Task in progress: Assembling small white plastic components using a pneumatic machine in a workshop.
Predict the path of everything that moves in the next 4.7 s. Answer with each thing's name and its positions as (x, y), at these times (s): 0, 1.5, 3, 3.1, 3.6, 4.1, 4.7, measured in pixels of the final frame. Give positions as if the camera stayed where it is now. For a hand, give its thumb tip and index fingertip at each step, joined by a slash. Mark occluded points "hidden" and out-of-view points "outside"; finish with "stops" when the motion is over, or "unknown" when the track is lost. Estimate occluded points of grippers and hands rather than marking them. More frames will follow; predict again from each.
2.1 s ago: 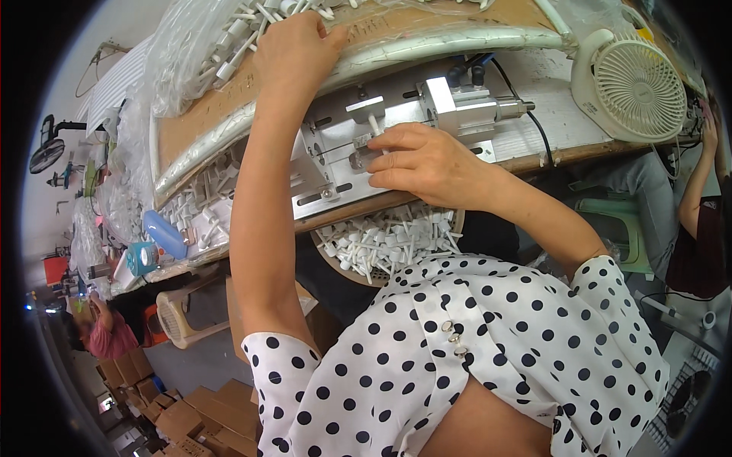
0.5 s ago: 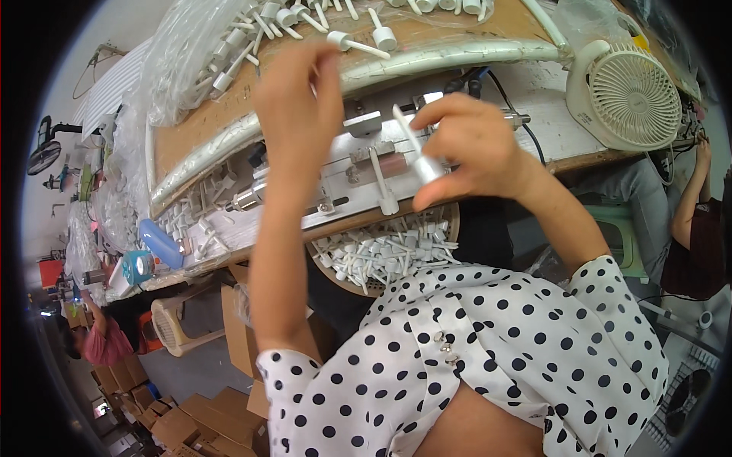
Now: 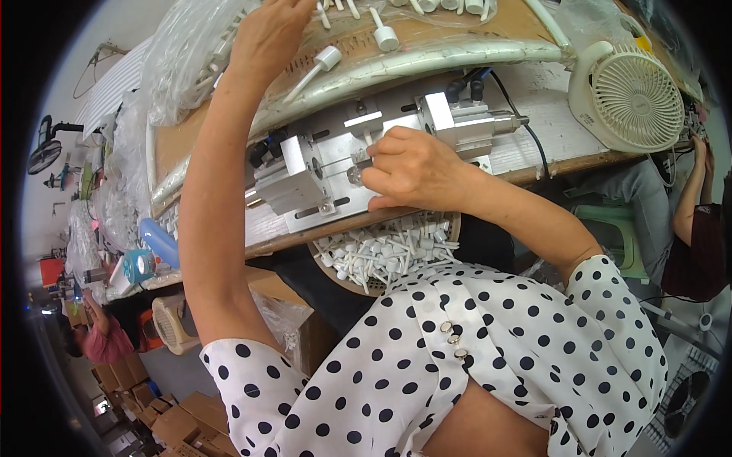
white plastic cap with stem: (383, 33) (382, 178) hidden hidden hidden hidden hidden
white plastic cap with stem: hidden hidden (340, 30) (353, 41) (367, 134) (392, 182) hidden
white plastic cap with stem: hidden hidden hidden hidden hidden (332, 143) (369, 144)
left hand: (300, 20)/(303, 12) (301, 32)/(266, 52) (400, 194)/(390, 171) (398, 188)/(386, 162) (283, 28)/(277, 19) (351, 154)/(334, 136) (400, 185)/(388, 168)
right hand: (381, 206)/(386, 180) (393, 203)/(389, 182) (345, 39)/(359, 28) (358, 48)/(366, 35) (390, 184)/(395, 177) (357, 10)/(359, 5) (387, 55)/(393, 43)

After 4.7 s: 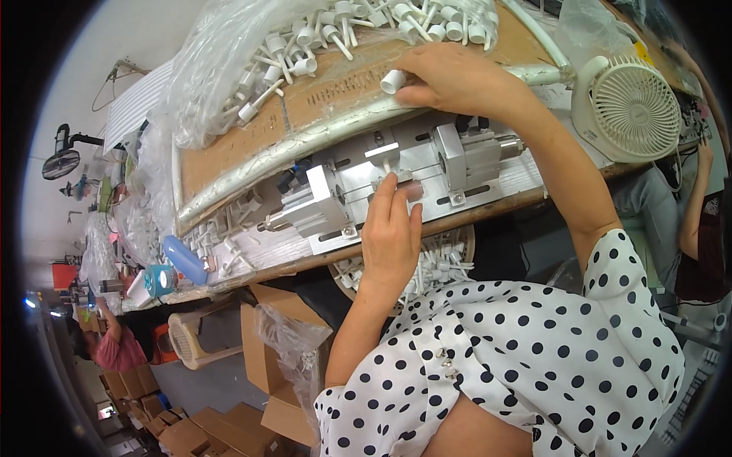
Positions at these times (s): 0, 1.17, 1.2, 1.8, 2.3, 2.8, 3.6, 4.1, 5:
white plastic cap with stem: (393, 81) (383, 164) (382, 164) hidden hidden hidden hidden hidden hidden
white plastic cap with stem: hidden (292, 137) (294, 143) (387, 183) (387, 168) (417, 241) hidden hidden hidden
white plastic cap with stem: hidden hidden hidden hidden (329, 53) (383, 163) (411, 221) hidden hidden
white plastic cap with stem: (255, 106) (255, 106) (255, 106) (255, 106) (255, 106) (259, 96) (385, 179) (387, 168) (387, 164)
white plastic cap with stem: hidden hidden hidden hidden hidden hidden hidden (441, 116) (425, 192)
left hand: (416, 206)/(405, 191) (283, 147)/(285, 134) (289, 157)/(289, 142) (402, 216)/(394, 197) (410, 203)/(402, 187) (252, 107)/(250, 95) (402, 210)/(392, 193) (416, 208)/(406, 190) (410, 204)/(402, 187)
right hand: (401, 85)/(405, 73) (408, 212)/(401, 203) (409, 212)/(401, 202) (347, 34)/(342, 26) (333, 60)/(340, 52) (412, 211)/(397, 199) (394, 19)/(395, 10) (433, 138)/(419, 108) (431, 215)/(425, 189)

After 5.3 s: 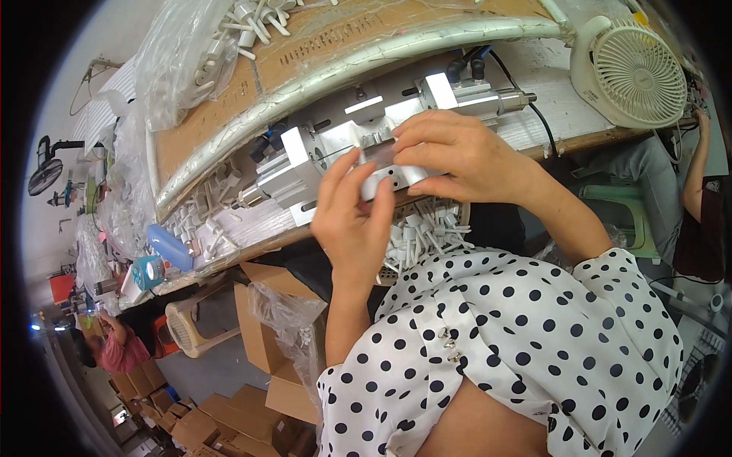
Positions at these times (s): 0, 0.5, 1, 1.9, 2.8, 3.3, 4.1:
white plastic cap with stem: (359, 147) (334, 191) (330, 205) (388, 239) (415, 270) (420, 271) hidden
white plastic cap with stem: (408, 168) (374, 124) (412, 253) hidden hidden hidden hidden
left hand: (382, 183)/(373, 162) (308, 209)/(315, 180) (304, 216)/(306, 183) (362, 250)/(371, 223) (401, 276)/(404, 236) (409, 280)/(411, 245) (408, 257)/(386, 234)
right hand: (415, 187)/(408, 161) (398, 181)/(387, 164) (420, 271)/(413, 248) (405, 188)/(388, 202) (407, 220)/(410, 234) (414, 247)/(409, 243) (427, 247)/(407, 221)

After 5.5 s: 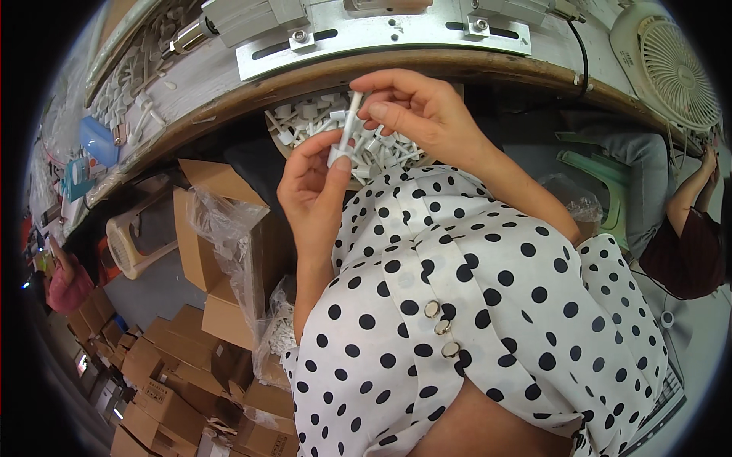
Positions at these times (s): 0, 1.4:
white plastic cap with stem: (345, 138) (376, 168)
left hand: (345, 157)/(336, 132) (377, 203)/(367, 187)
right hand: (374, 109)/(359, 94) (404, 152)/(387, 124)

